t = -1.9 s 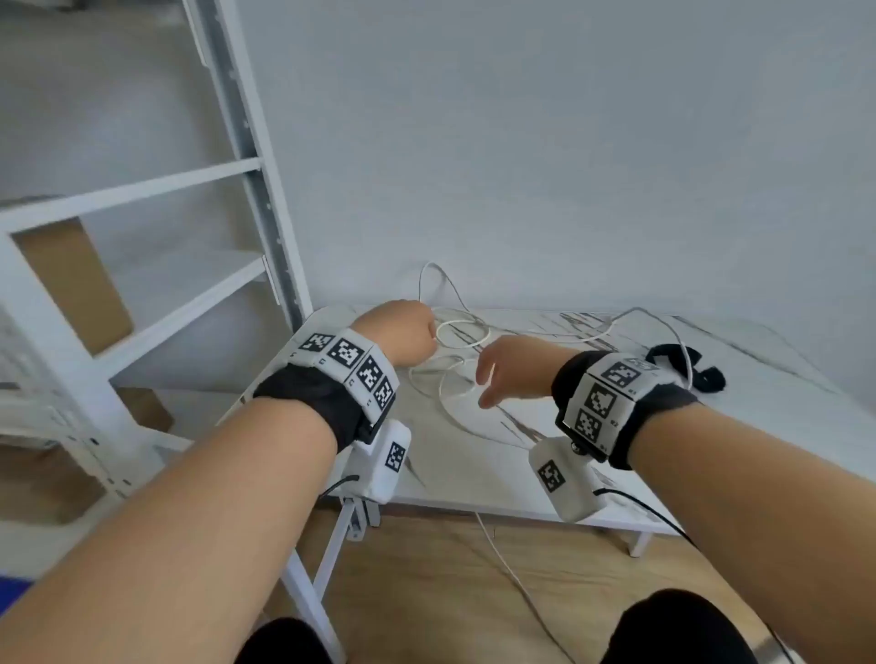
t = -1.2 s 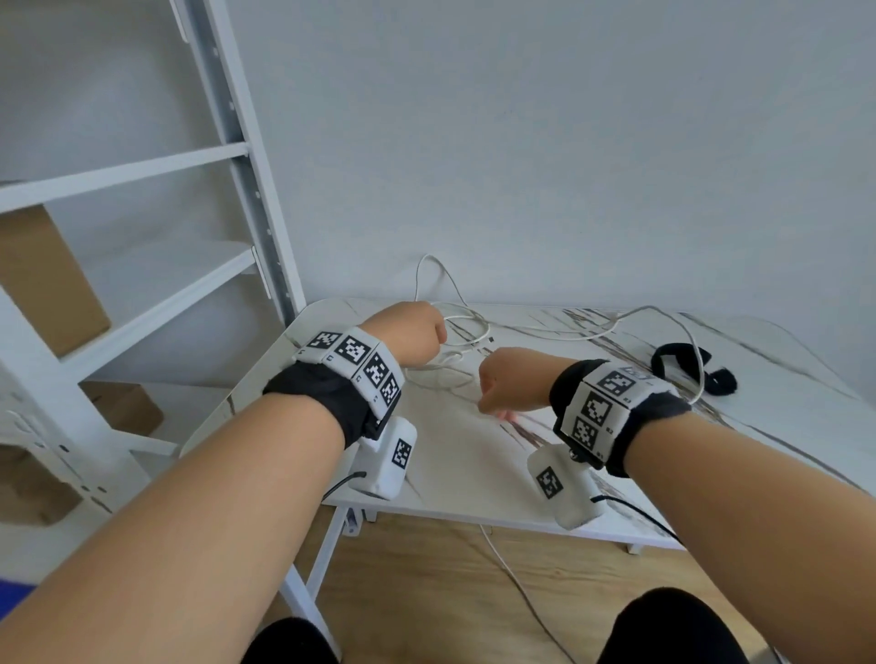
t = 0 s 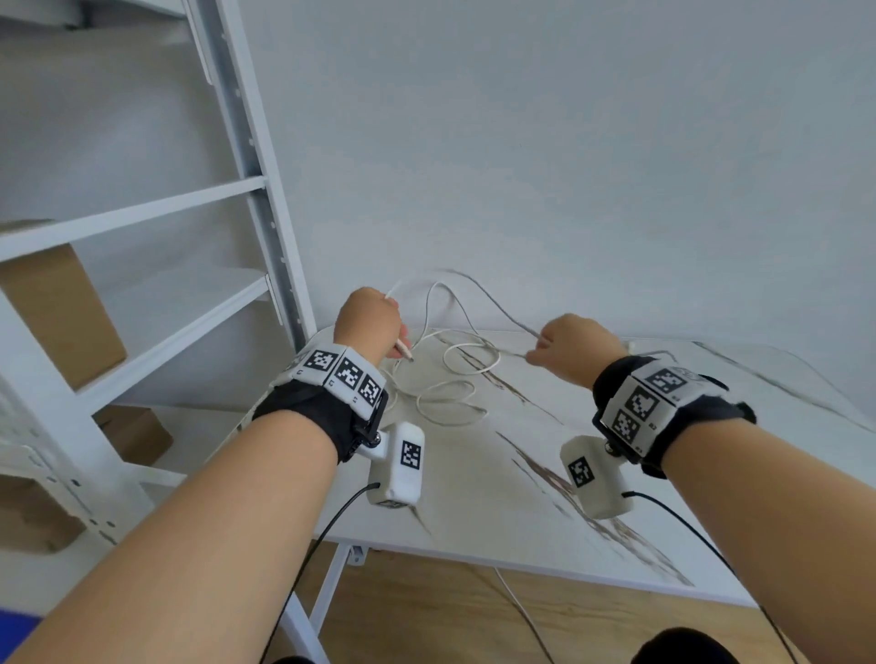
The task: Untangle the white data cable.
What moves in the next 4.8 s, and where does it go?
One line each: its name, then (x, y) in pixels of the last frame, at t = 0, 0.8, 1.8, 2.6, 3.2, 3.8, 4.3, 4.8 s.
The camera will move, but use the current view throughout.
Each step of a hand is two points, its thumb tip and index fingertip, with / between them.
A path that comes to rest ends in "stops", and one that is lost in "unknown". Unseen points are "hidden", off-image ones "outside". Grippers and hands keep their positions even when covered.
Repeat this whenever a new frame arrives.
white data cable: (463, 345) (484, 348) (460, 354) (439, 384) (433, 369) (417, 335) (444, 334) (451, 322)
left hand: (390, 309)/(402, 318) (440, 355)/(446, 357) (393, 357)/(398, 360) (386, 410)/(396, 381) (377, 359)/(374, 358) (363, 302)/(368, 313) (411, 315)/(409, 318) (406, 302)/(405, 314)
right hand: (534, 352)/(548, 364) (571, 350)/(576, 366) (502, 308)/(511, 315) (447, 358)/(435, 358) (450, 361)/(445, 357) (432, 358)/(434, 358) (475, 298)/(459, 296) (524, 270)/(513, 257)

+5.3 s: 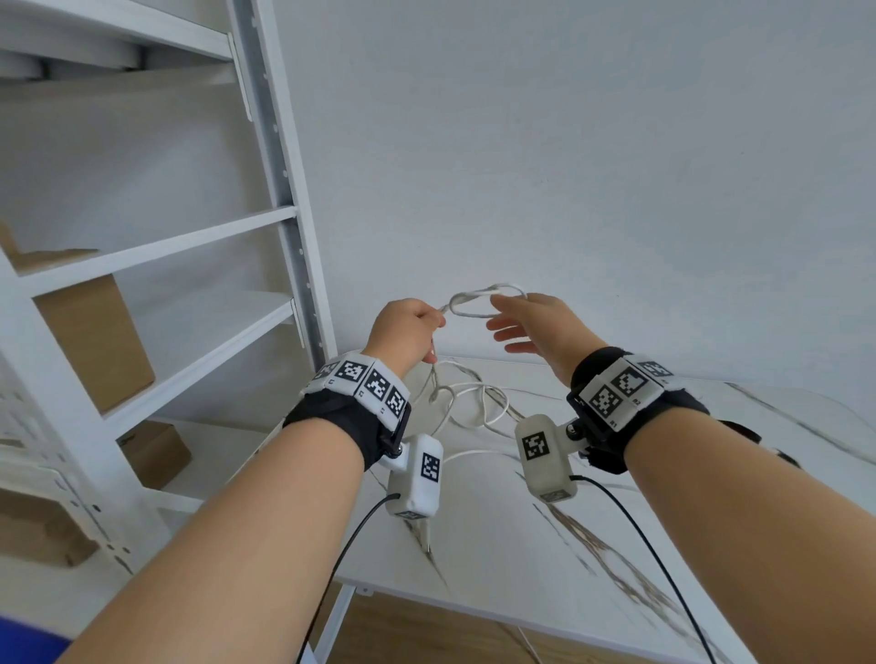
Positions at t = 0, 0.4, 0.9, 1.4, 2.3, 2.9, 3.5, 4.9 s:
white data cable: (468, 376) (456, 357) (475, 355) (485, 371) (503, 357) (512, 358) (496, 363) (492, 348)
left hand: (432, 310)/(442, 322) (433, 290)/(448, 301) (423, 296)/(435, 296) (481, 376)/(473, 370) (337, 355)/(333, 349) (445, 344)/(466, 344) (477, 303)/(480, 311) (421, 337)/(432, 339)
right hand: (496, 304)/(496, 315) (487, 358)/(463, 354) (482, 344)/(481, 347) (490, 337)/(486, 333) (652, 311)/(635, 310) (582, 295)/(568, 303) (541, 276)/(535, 275) (587, 307)/(589, 331)

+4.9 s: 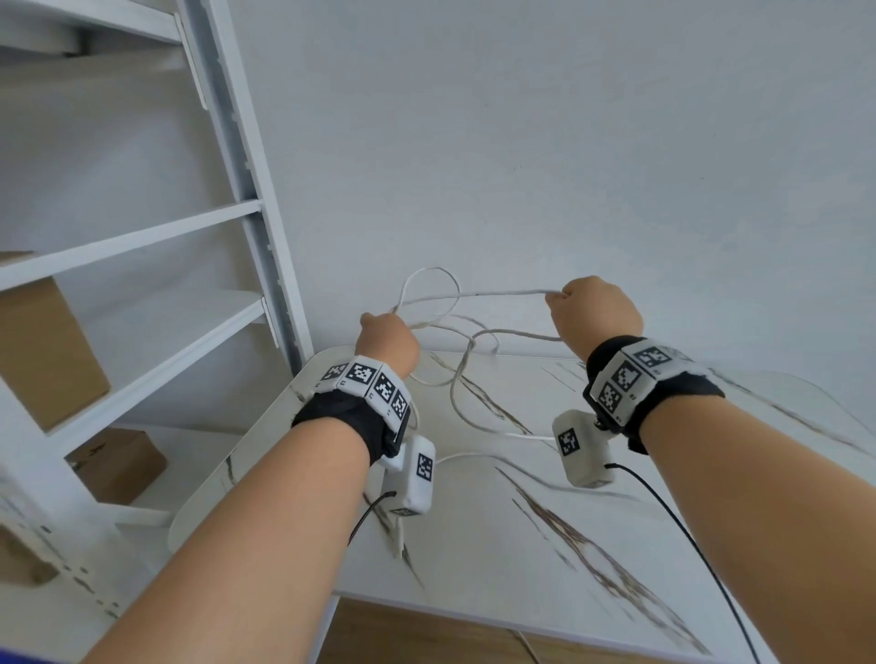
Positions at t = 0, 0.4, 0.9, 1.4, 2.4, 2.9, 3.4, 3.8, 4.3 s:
white data cable: (468, 342) (452, 343) (471, 350) (467, 328) (461, 334) (463, 323) (473, 317) (478, 339) (487, 366)
left hand: (395, 333)/(407, 335) (407, 339)/(418, 345) (435, 339)/(457, 344) (431, 298)/(414, 334) (437, 302)/(438, 326) (422, 304)/(407, 326) (380, 309)/(377, 317) (392, 321)/(387, 332) (420, 316)/(417, 336)
right hand: (562, 297)/(565, 321) (504, 322)/(519, 293) (502, 348)/(484, 353) (527, 309)/(525, 319) (506, 328)/(499, 317) (540, 312)/(538, 321) (592, 318)/(575, 324) (592, 339)/(560, 328) (581, 363)/(541, 371)

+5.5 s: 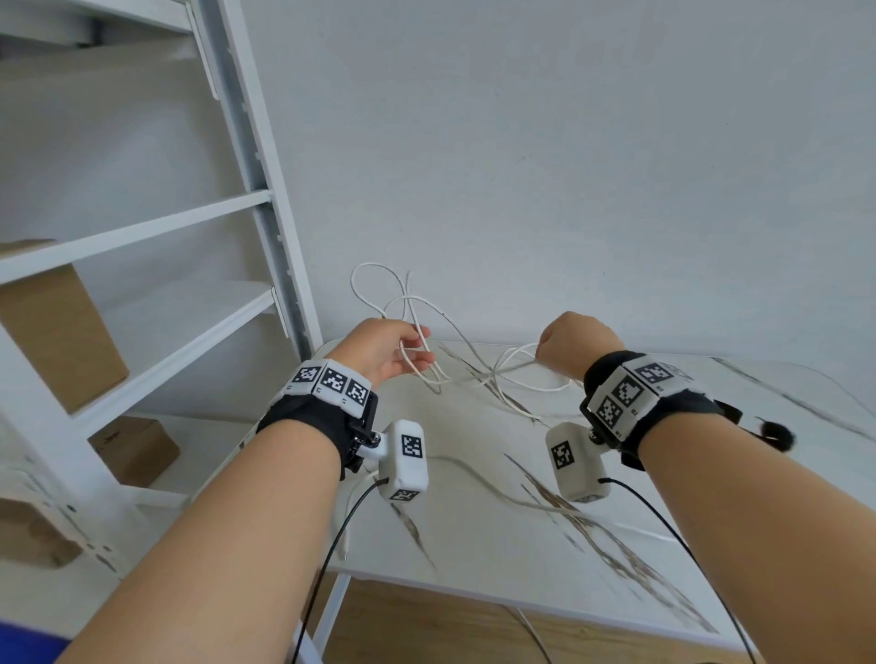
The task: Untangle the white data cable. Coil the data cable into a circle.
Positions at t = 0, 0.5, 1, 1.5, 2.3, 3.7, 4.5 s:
white data cable: (472, 356) (454, 347) (475, 356) (492, 364) (512, 367) (539, 352) (545, 321)
left hand: (412, 339)/(426, 340) (430, 333)/(451, 329) (386, 349)/(406, 332) (413, 363)/(423, 361) (473, 341)/(482, 349) (493, 352)/(495, 361) (540, 316)/(533, 314)
right hand: (554, 352)/(542, 363) (473, 383)/(466, 377) (543, 326)/(529, 331) (543, 362)/(525, 368) (551, 347)/(528, 346) (544, 303)/(554, 303) (629, 172)/(619, 223)

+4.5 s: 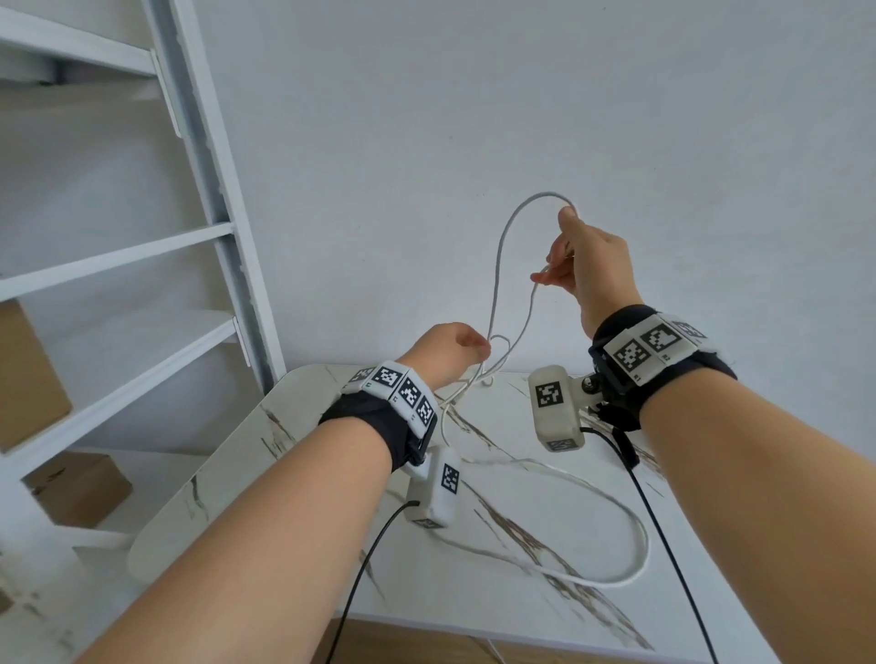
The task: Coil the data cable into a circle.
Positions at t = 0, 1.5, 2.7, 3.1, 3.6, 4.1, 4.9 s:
white data cable: (493, 349) (473, 399) (472, 406) (480, 395) (475, 388) (474, 374) (456, 406)
left hand: (489, 345)/(484, 342) (432, 338)/(448, 356) (398, 307)/(409, 256) (418, 320)/(430, 332) (450, 288)/(485, 320) (377, 259)/(415, 258) (401, 284)/(395, 271)
right hand: (561, 215)/(553, 259) (517, 279)/(516, 287) (443, 366)/(447, 374) (479, 300)/(478, 309) (517, 311)/(511, 323) (508, 323)/(506, 348) (444, 376)/(423, 382)

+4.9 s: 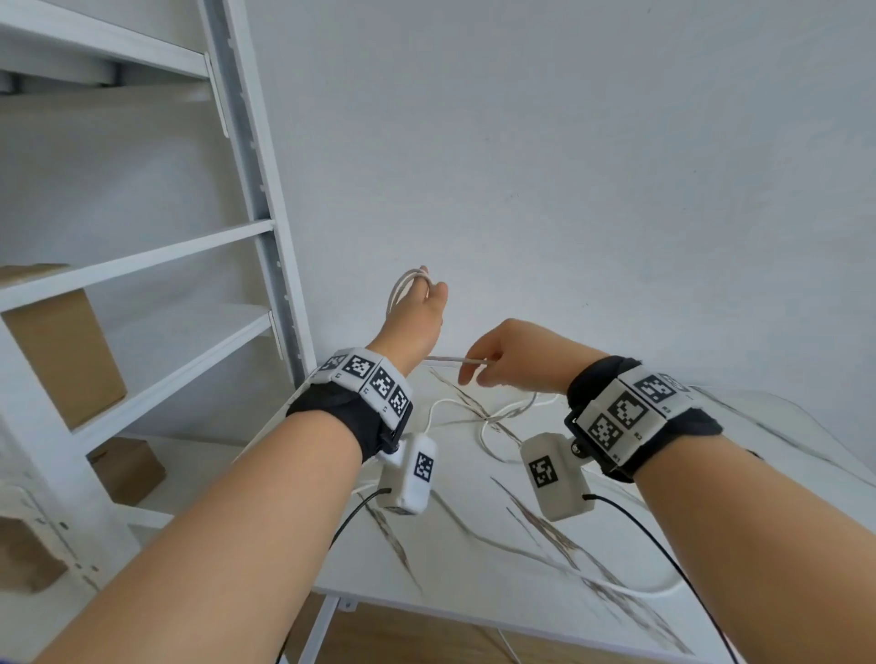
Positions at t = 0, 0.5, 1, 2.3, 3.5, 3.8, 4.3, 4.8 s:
white data cable: (493, 404) (515, 385) (496, 395) (513, 394) (509, 394) (534, 392) (480, 375) (525, 363)
left hand: (441, 283)/(433, 270) (442, 311)/(440, 324) (447, 328)/(457, 349) (409, 272)/(436, 266) (426, 337)/(418, 342) (458, 365)/(431, 362) (421, 290)/(431, 309) (466, 294)/(475, 317)
right hand: (482, 374)/(461, 379) (533, 296)/(539, 316) (541, 287)/(548, 302) (527, 353)/(501, 350) (510, 339)/(496, 343) (570, 331)/(550, 335) (556, 348)/(547, 332) (507, 369)/(510, 383)

